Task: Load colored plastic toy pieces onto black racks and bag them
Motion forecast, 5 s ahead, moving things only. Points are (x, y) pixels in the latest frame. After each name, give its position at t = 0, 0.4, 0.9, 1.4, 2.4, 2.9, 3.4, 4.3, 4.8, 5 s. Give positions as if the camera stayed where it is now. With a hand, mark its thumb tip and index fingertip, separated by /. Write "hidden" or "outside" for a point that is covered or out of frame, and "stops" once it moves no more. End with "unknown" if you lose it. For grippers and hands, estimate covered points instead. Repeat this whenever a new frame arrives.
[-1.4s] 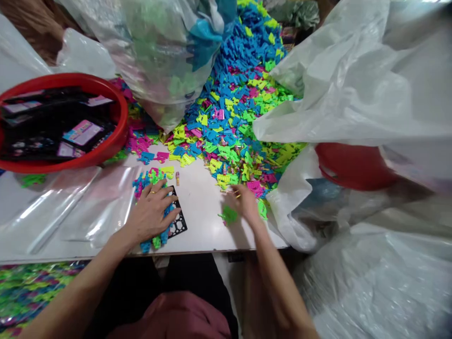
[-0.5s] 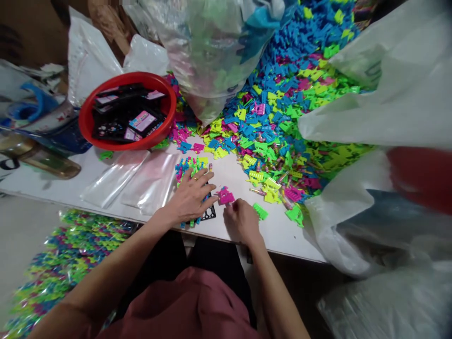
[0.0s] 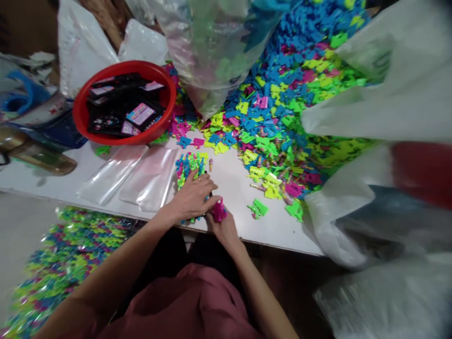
pink plastic toy piece: (219, 211) (205, 205) hidden hidden hidden hidden hidden hidden hidden hidden
yellow plastic toy piece: hidden hidden (231, 182) (228, 170) hidden hidden hidden hidden hidden hidden
yellow plastic toy piece: hidden hidden (245, 167) (245, 167) (236, 165) (214, 187) hidden hidden hidden hidden
blue plastic toy piece: hidden hidden hidden hidden hidden hidden hidden (248, 163) (235, 172) (231, 164)
left hand: (218, 198)/(218, 191) (216, 208)/(216, 197) (212, 158)/(205, 165) (214, 162)/(211, 166) (208, 164)/(208, 165) (216, 165)/(208, 166) (210, 167)/(204, 162) stops
right hand: (210, 214)/(209, 210) (229, 204)/(225, 200) (230, 197)/(228, 197) (216, 177)/(218, 177) (246, 167)/(242, 166) (208, 188)/(206, 186) (279, 177)/(281, 175) (251, 167)/(249, 166) (238, 172)/(240, 168) (230, 166)/(232, 164)

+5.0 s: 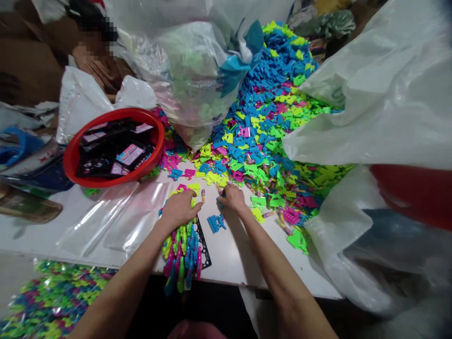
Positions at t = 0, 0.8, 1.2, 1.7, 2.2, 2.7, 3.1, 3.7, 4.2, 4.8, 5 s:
blue plastic toy piece: (222, 194) (233, 206) (239, 212) (226, 209) (219, 227) hidden hidden hidden hidden hidden hidden
yellow plastic toy piece: hidden hidden hidden hidden hidden (220, 182) (222, 189) (203, 237) hidden hidden hidden
blue plastic toy piece: hidden hidden hidden hidden hidden hidden hidden hidden (220, 165) (228, 218) (224, 225)
left hand: (201, 202)/(195, 196) (200, 202)/(196, 197) (201, 202)/(196, 196) (200, 203)/(201, 201) (199, 203)/(201, 202) (204, 206)/(197, 199) (203, 202)/(199, 196) (209, 219)/(206, 208) (206, 216)/(205, 208) (205, 206)/(204, 200) (208, 214)/(207, 212)
right hand: (222, 196)/(224, 193) (232, 219)/(225, 219) (240, 225)/(235, 222) (221, 228)/(221, 218) (202, 231)/(202, 231) (199, 227)/(195, 224) (229, 191)/(228, 190) (201, 237)/(195, 229) (226, 163)/(220, 161) (208, 227)/(210, 227) (204, 231)/(203, 231)

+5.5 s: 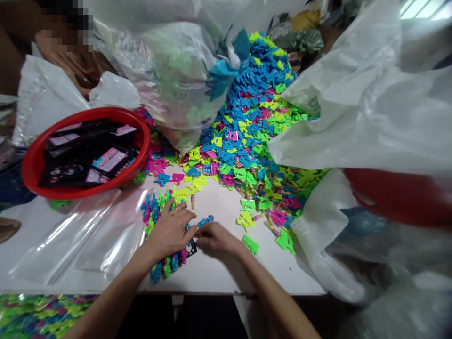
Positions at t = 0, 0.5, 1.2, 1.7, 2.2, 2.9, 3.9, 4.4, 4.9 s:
black rack with colored pieces: (170, 241) (170, 241) (170, 241) (170, 241) (170, 241) (170, 241) (170, 241) (170, 241) (174, 254)
green plastic toy piece: hidden (225, 167) (221, 209) (217, 239) (207, 250) (195, 279) hidden hidden hidden
left hand: (195, 222)/(197, 218) (193, 222)/(197, 218) (199, 235)/(199, 228) (197, 234)/(200, 232) (199, 233)/(200, 231) (201, 240)/(200, 233) (212, 260)/(209, 231) (202, 276)/(202, 253) (162, 229)/(164, 210)
right hand: (203, 227)/(198, 225) (229, 179)/(227, 180) (221, 226)/(220, 217) (206, 246)/(207, 252) (199, 258)/(199, 254) (192, 265)/(186, 255) (195, 260)/(187, 254) (205, 226)/(207, 214) (184, 236)/(193, 212)

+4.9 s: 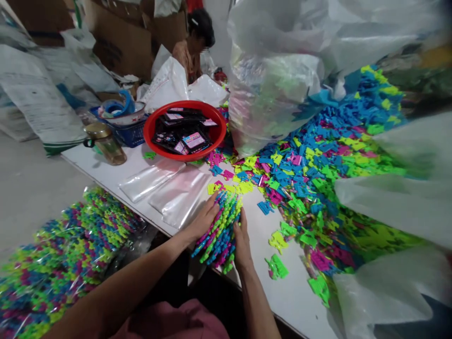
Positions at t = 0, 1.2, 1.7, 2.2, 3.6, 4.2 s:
clear plastic bag: (180, 195) (177, 199) (176, 183) (174, 179) (305, 223) (289, 189)
left hand: (221, 207)/(221, 195) (190, 190)/(193, 186) (210, 135)/(210, 141) (220, 101)/(214, 103) (271, 194)/(265, 192) (282, 158)/(276, 163)
right hand: (236, 221)/(241, 208) (272, 230)/(271, 226) (264, 206)/(265, 199) (234, 182)/(226, 169) (298, 196)/(306, 195) (302, 194)/(301, 192)

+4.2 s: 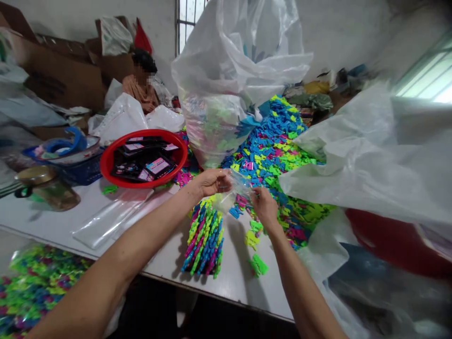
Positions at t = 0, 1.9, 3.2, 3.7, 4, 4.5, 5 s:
black rack with colored pieces: (204, 240) hidden hidden hidden hidden outside outside
clear plastic bag: (237, 192) hidden hidden hidden outside outside outside

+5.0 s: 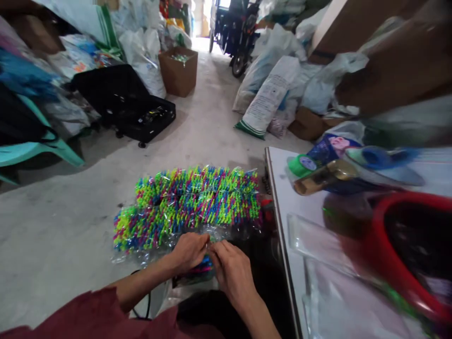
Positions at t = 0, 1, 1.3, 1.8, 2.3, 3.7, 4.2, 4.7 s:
black rack with colored pieces: (201, 264) (257, 176) (258, 173) hidden hidden hidden hidden hidden
clear plastic bag: (201, 261) (257, 177) (258, 175) hidden hidden hidden hidden hidden
left hand: (206, 244)/(206, 246) (262, 186)/(259, 185) (262, 184)/(260, 184) (301, 273)/(301, 267) unknown

